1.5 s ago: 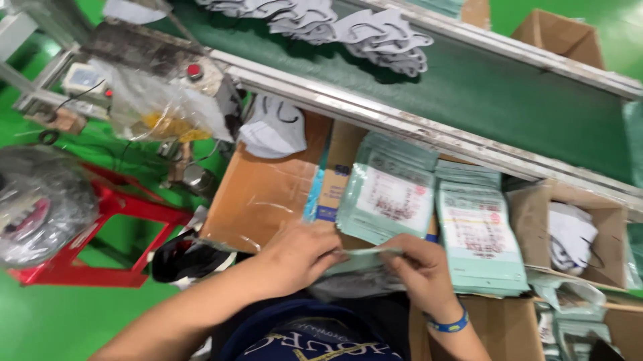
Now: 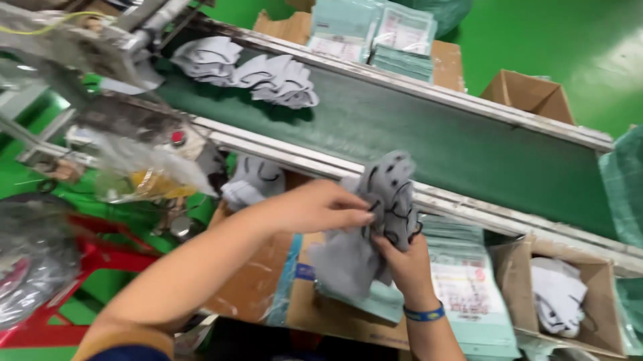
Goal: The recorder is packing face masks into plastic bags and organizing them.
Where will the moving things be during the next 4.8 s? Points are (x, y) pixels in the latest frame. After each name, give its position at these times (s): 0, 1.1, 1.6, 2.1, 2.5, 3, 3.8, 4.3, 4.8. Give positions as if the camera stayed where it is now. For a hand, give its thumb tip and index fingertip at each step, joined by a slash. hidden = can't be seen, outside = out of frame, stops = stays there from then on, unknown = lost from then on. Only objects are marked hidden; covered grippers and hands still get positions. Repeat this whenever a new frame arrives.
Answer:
bunch of grey face masks: (370, 226) (309, 307) (253, 284) (239, 289) (238, 314) (271, 288) outside (307, 324) (314, 307)
mint-green printed plastic bag: (362, 286) (362, 286) (362, 286) (362, 286) (362, 286) (362, 286) (365, 271) (363, 306) (364, 278)
left hand: (364, 221)/(367, 211) (302, 290)/(294, 284) (255, 315)/(259, 246) (258, 316)/(250, 257) (243, 293)/(250, 276) (253, 337)/(263, 268) (339, 359)/(345, 339) (309, 308)/(321, 292) (328, 292)/(331, 280)
right hand: (376, 230)/(376, 218) (351, 295)/(350, 276) (272, 309)/(276, 261) (254, 317)/(267, 260) (275, 303)/(275, 281) (291, 304)/(291, 278) (376, 304)/(375, 290) (365, 301)/(356, 287) (362, 300)/(365, 270)

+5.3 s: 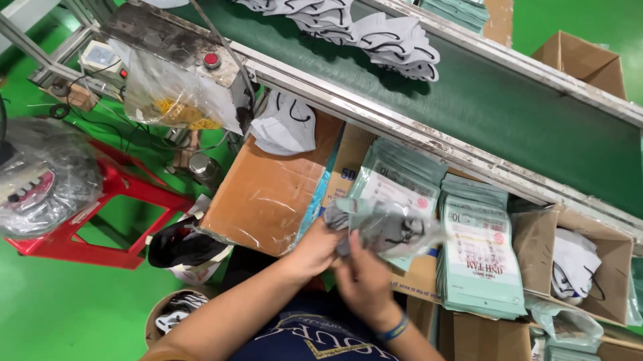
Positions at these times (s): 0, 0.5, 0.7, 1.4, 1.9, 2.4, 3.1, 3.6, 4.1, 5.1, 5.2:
bunch of grey face masks: (377, 227) (377, 285) (368, 315) (381, 286) (375, 286) (490, 259) hidden hidden hidden hidden hidden
mint-green printed plastic bag: (390, 227) (377, 283) (360, 315) (379, 282) (373, 278) (493, 250) hidden hidden hidden hidden hidden
bunch of grey face masks: (395, 45) (395, 45) (395, 45) (395, 45) (395, 45) (395, 45) (469, 95) (455, 120) (402, 147) (301, 198) (321, 202)
left hand: (351, 225)/(357, 211) (352, 298)/(363, 291) (348, 319)/(362, 308) (374, 266)/(377, 226) (355, 266)/(355, 254) (369, 207)/(358, 205) (458, 115)/(462, 101) (447, 154)/(458, 132) (364, 193)/(390, 169) (296, 217)/(296, 178) (300, 219)/(301, 183)
right hand: (345, 262)/(354, 231) (387, 303)/(404, 243) (353, 316)/(355, 267) (398, 261)/(394, 251) (414, 271)/(407, 264) (593, 231)/(590, 228) (528, 196)/(546, 181) (418, 178)/(453, 155) (331, 200)/(342, 176) (302, 224)/(315, 186) (313, 223)/(318, 195)

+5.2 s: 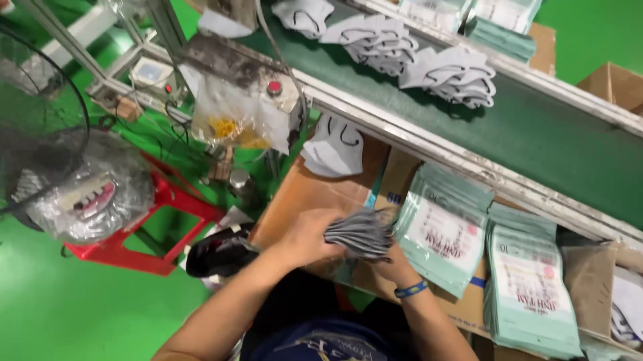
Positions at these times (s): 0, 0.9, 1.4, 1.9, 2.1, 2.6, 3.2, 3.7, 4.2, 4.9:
bunch of grey face masks: (360, 234) (396, 327) (406, 303) (413, 256) (402, 265) (428, 317) (413, 322) (423, 280) hidden hidden
mint-green printed plastic bag: (444, 233) (441, 240) (444, 248) (434, 256) (400, 262) (424, 311) (411, 316) (419, 272) hidden hidden
bunch of grey face masks: (451, 75) (451, 75) (451, 75) (451, 75) (451, 75) (451, 75) (451, 75) (451, 75) (449, 70) (464, 181)
left hand: (339, 250)/(340, 214) (380, 321)/(387, 305) (377, 286)/(390, 280) (387, 267)/(397, 256) (386, 287)/(398, 280) (407, 305)/(408, 277) (384, 301)/(380, 294) (368, 247)/(364, 239) (421, 111)/(449, 70) (466, 180)/(453, 156)
right hand: (349, 254)/(356, 225) (426, 284)/(426, 268) (435, 273)/(424, 264) (388, 284)/(401, 252) (381, 315)/(384, 294) (427, 303)/(424, 293) (442, 305)/(435, 301) (480, 258)/(476, 247) outside (451, 200)/(465, 177)

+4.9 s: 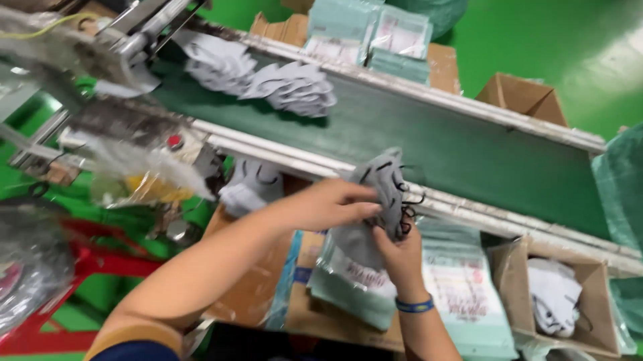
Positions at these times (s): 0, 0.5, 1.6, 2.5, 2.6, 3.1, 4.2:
bunch of grey face masks: (377, 209) (267, 271) (228, 359) (320, 323) (314, 313) (348, 292) outside
mint-green printed plastic bag: (354, 276) (354, 276) (353, 267) (362, 306) (360, 302) (350, 291) outside
left hand: (373, 209)/(365, 185) (261, 301)/(258, 219) (229, 332)/(236, 306) (312, 323)/(325, 310) (311, 305)/(320, 294) (329, 320)/(341, 310) (326, 349)/(336, 335)
right hand: (369, 228)/(380, 203) (279, 308)/(292, 248) (342, 315)/(340, 295) (366, 306)/(352, 293) (355, 306)/(348, 287) (321, 343)/(320, 313) outside/(365, 359)

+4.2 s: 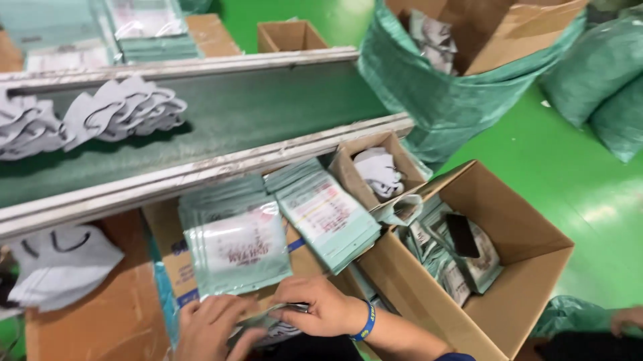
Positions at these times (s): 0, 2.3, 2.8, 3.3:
bunch of grey face masks: (273, 327) hidden hidden (280, 279)
mint-green printed plastic bag: (269, 323) hidden hidden (282, 264)
right hand: (281, 316)/(276, 312) (261, 331)/(258, 326) unknown

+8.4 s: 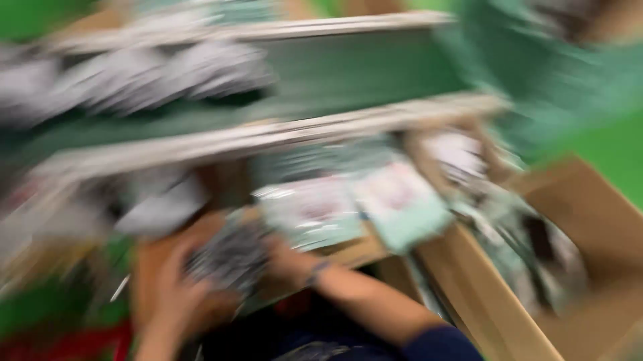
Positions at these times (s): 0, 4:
left hand: (216, 276)/(190, 236) (302, 277)/(299, 274)
right hand: (252, 267)/(241, 256) (330, 293)/(324, 289)

